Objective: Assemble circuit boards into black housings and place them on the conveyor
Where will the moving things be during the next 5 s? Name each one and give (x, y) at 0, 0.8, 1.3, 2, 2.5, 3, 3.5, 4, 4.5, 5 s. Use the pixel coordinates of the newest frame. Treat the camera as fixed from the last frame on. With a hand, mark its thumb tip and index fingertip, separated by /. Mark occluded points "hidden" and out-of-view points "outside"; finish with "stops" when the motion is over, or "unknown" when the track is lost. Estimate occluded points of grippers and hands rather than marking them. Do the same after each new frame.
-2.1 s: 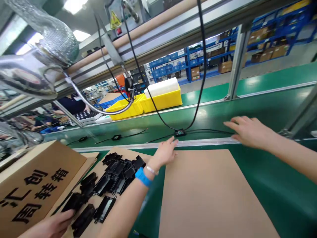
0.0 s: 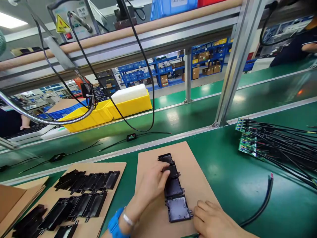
green circuit board with cables: hidden (176, 205) (176, 209) (178, 210) (177, 210) (173, 212) (179, 208) (184, 205) stops
black plastic housing: (178, 209) (178, 209) (178, 214) (179, 213) (178, 213) (173, 214) (178, 213) (184, 207) (184, 206) (183, 204)
left hand: (170, 174)/(171, 171) (174, 217)/(171, 197) (173, 227)/(172, 200) (163, 216)/(169, 212) (161, 218)/(169, 212) (163, 215)/(169, 211) (163, 210)/(173, 206) (172, 219)/(179, 212) (178, 218)/(185, 217) (177, 215)/(186, 209)
right hand: (196, 232)/(199, 228) (182, 207)/(181, 205) (183, 210)/(180, 209) (183, 208)/(186, 213) (182, 206)/(185, 212) (176, 220)/(181, 219) (179, 202)/(184, 207) (194, 204)/(188, 200) (203, 203)/(203, 211) (196, 198)/(198, 210)

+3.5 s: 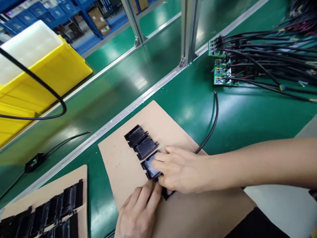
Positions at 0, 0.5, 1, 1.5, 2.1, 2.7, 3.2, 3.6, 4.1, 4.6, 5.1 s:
green circuit board with cables: (168, 185) (172, 181) (176, 179) (177, 176) (176, 178) (173, 184) hidden hidden hidden hidden hidden
black plastic housing: (167, 190) (172, 184) (174, 182) (174, 179) (175, 179) (173, 187) hidden hidden hidden hidden hidden
strip of green circuit boards with cables: hidden hidden hidden hidden hidden hidden (235, 59) (234, 56) outside hidden hidden
left hand: (150, 198)/(161, 184) (162, 203)/(167, 192) (167, 202)/(176, 188) (166, 196)/(175, 181) (169, 200)/(173, 174) (171, 193)/(168, 174) (95, 110)/(85, 99) (131, 101)/(129, 96) (263, 76)/(234, 68) unknown
right hand: (165, 181)/(172, 182) (182, 176)/(174, 175) (190, 167)/(193, 175) (182, 168)/(187, 176) (183, 168)/(183, 171) (184, 170)/(183, 176) (152, 62)/(145, 60) (219, 48)/(223, 42) (290, 37)/outside unknown

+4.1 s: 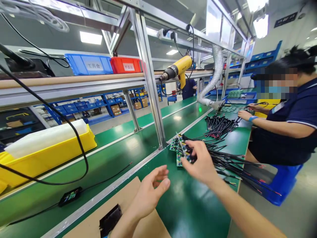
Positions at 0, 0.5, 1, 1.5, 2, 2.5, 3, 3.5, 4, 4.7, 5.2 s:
strip of green circuit boards with cables: (184, 149) (134, 203) (71, 215) outside outside outside outside outside stops
left hand: (168, 178)/(168, 168) (124, 215)/(143, 191) (118, 215)/(108, 193) outside unknown
right hand: (183, 159)/(183, 145) (176, 196)/(162, 172) (132, 217)/(134, 230) outside/(139, 235) outside outside outside outside outside outside outside

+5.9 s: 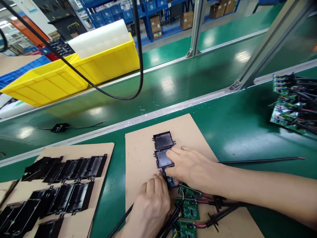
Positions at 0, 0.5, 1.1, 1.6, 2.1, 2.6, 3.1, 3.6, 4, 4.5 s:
black plastic housing: (171, 178) (166, 180) (175, 177) (174, 178) (172, 177) (174, 181) (172, 177) (177, 179) (177, 185) (144, 99)
green circuit board with cables: (171, 179) (165, 181) (173, 176) (173, 178) (172, 175) (175, 180) (172, 175) (178, 178) (178, 186) (144, 98)
left hand: (156, 189)/(159, 174) (154, 187)/(162, 185) (167, 196)/(183, 182) (167, 194)/(183, 184) (166, 196)/(181, 178) (166, 196)/(180, 181) (169, 196)/(181, 174) (169, 198)/(181, 172) (168, 193)/(175, 170) (133, 112)/(138, 98)
right hand: (173, 174)/(175, 176) (171, 199)/(176, 197) (189, 184)/(180, 171) (198, 170)/(197, 177) (191, 182)/(192, 186) (192, 175)/(191, 178) (189, 175)/(190, 177) (190, 173)/(190, 175) (189, 172)/(189, 174) (185, 93)/(178, 91)

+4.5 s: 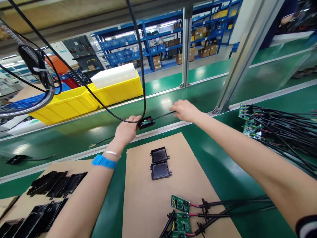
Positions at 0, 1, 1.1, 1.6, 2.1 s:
black plastic housing: (146, 122) (135, 126) stops
black plastic housing: (160, 171) (162, 180) (162, 181) (163, 184) (163, 186)
green circuit board with cables: (146, 122) (135, 126) stops
green circuit board with cables: (180, 204) (162, 186) stops
left hand: (136, 131)/(141, 120) (165, 188)/(167, 193) (162, 182)/(164, 186) (161, 196)/(156, 177) (159, 196)/(157, 178)
right hand: (176, 117)/(171, 115) (171, 185)/(164, 181) (164, 186)/(159, 183) (166, 179)/(160, 177) (165, 184)/(165, 181)

